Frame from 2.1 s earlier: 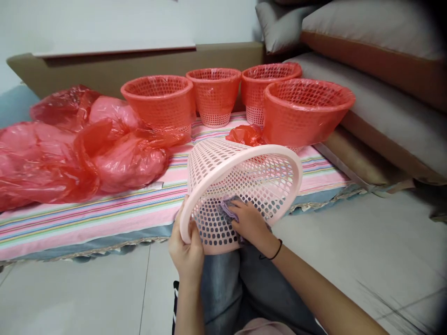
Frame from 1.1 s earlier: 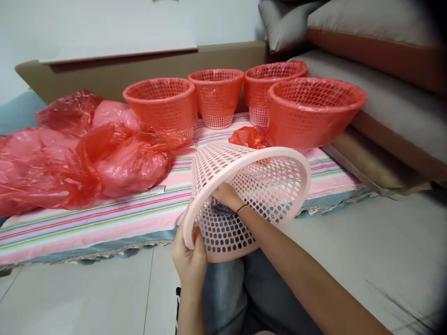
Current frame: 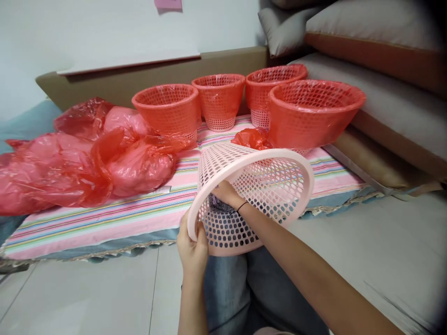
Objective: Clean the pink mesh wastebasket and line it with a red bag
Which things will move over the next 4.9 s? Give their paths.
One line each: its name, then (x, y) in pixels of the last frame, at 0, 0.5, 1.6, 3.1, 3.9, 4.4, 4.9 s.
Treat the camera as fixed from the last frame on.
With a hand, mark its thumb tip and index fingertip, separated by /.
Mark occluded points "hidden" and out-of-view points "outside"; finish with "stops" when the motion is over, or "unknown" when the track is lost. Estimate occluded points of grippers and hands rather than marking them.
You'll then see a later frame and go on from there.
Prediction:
pink mesh wastebasket: (248, 195) (245, 196) (244, 196) (238, 197) (241, 194) stops
purple-gray scrubbing cloth: (219, 201) (215, 203) (214, 201) (209, 201) (213, 202) (212, 201) (227, 190)
left hand: (200, 221)/(195, 206) (199, 221)/(189, 210) (200, 222)/(189, 213) (198, 224)/(183, 215) (199, 224)/(189, 216) (198, 225)/(187, 219) (201, 224)/(192, 215)
right hand: (208, 186)/(207, 183) (210, 186)/(203, 184) (205, 197)/(206, 191) (206, 199)/(198, 187) (202, 198)/(199, 182) (206, 208)/(199, 187) (219, 190)/(215, 177)

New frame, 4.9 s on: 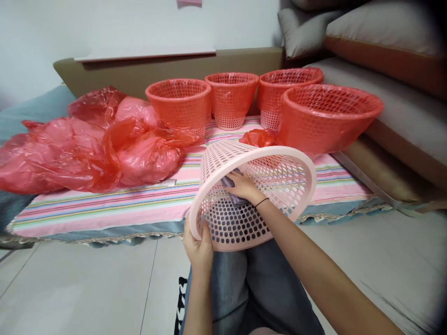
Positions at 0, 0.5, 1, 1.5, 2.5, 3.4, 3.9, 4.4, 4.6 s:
purple-gray scrubbing cloth: (233, 188) (233, 188) (236, 206) (229, 197) (229, 214) (235, 226) (244, 190) (226, 193) (225, 193)
right hand: (225, 187)/(222, 174) (224, 193)/(222, 182) (234, 211)/(223, 196) (219, 181)/(214, 177) (223, 212)/(219, 197) (232, 239)/(232, 215) (244, 193)/(237, 174) (216, 187)/(216, 179) (217, 191)/(217, 181)

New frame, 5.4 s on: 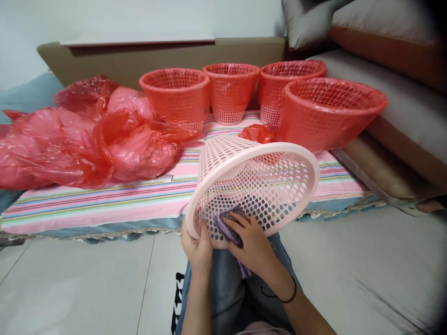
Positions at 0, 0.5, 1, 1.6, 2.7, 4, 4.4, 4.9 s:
purple-gray scrubbing cloth: (233, 231) (230, 187) (230, 202) (255, 219) (227, 187) (244, 203) (220, 190) (249, 252)
left hand: (203, 216)/(195, 208) (206, 217)/(198, 207) (207, 216)/(197, 204) (206, 213)/(199, 198) (208, 216)/(195, 205) (209, 217)/(195, 209) (206, 219)/(192, 212) (208, 218)/(194, 209)
right hand: (233, 240)/(222, 217) (223, 183)/(221, 173) (227, 208)/(223, 192) (257, 229)/(242, 209) (218, 182)/(217, 174) (240, 200)/(231, 184) (214, 192)/(213, 183) (253, 260)/(234, 234)

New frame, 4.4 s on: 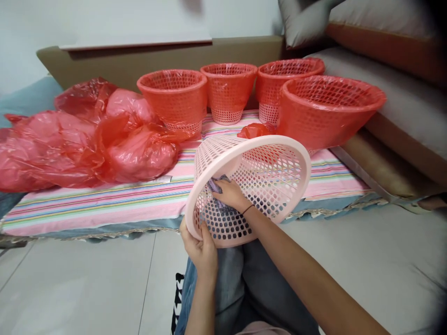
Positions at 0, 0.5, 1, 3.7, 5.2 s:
pink mesh wastebasket: (246, 186) (248, 184) (252, 193) (250, 186) (249, 187)
purple-gray scrubbing cloth: (219, 191) (248, 252) (232, 192) hidden (224, 194)
left hand: (204, 219)/(190, 212) (206, 218)/(192, 209) (202, 220)/(191, 200) (204, 219)/(190, 206) (206, 219)/(193, 208)
right hand: (213, 193)/(212, 184) (251, 260)/(233, 234) (226, 188)/(222, 178) unknown

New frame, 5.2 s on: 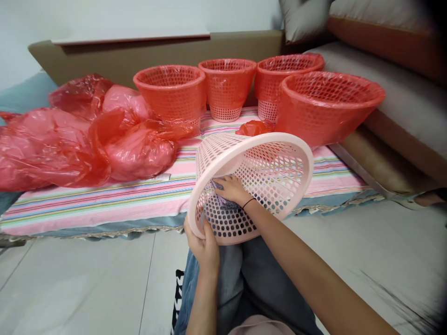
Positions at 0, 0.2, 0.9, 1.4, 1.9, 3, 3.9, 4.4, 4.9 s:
purple-gray scrubbing cloth: (223, 192) (224, 195) (231, 215) (237, 233) (239, 236) hidden (233, 215) (250, 264) (238, 203)
left hand: (204, 216)/(191, 206) (204, 217)/(193, 207) (205, 218)/(195, 210) (205, 219)/(194, 210) (205, 218)/(194, 209) (211, 220)/(188, 199) (207, 220)/(192, 213) (200, 209)/(187, 194) (203, 211)/(196, 193)
right hand: (214, 189)/(213, 180) (216, 193)/(214, 183) (224, 215)/(219, 199) (230, 232)/(222, 213) (232, 252)/(224, 214) unknown

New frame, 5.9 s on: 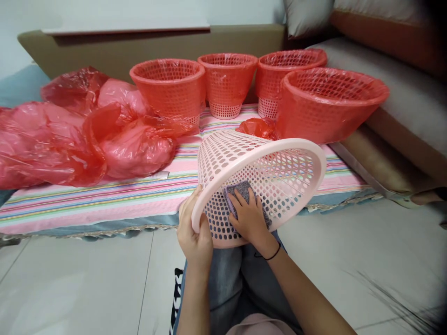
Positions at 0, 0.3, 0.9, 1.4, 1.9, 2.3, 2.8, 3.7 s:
purple-gray scrubbing cloth: (242, 202) (241, 206) (243, 222) (247, 225) (258, 199) (252, 215) (252, 218) (261, 199)
right hand: (231, 213)/(229, 193) (235, 221)/(229, 201) (234, 255)/(234, 218) (253, 250)/(239, 225) (258, 215)/(253, 195) (265, 240)/(247, 220) (267, 244)/(248, 223) (272, 225)/(254, 203)

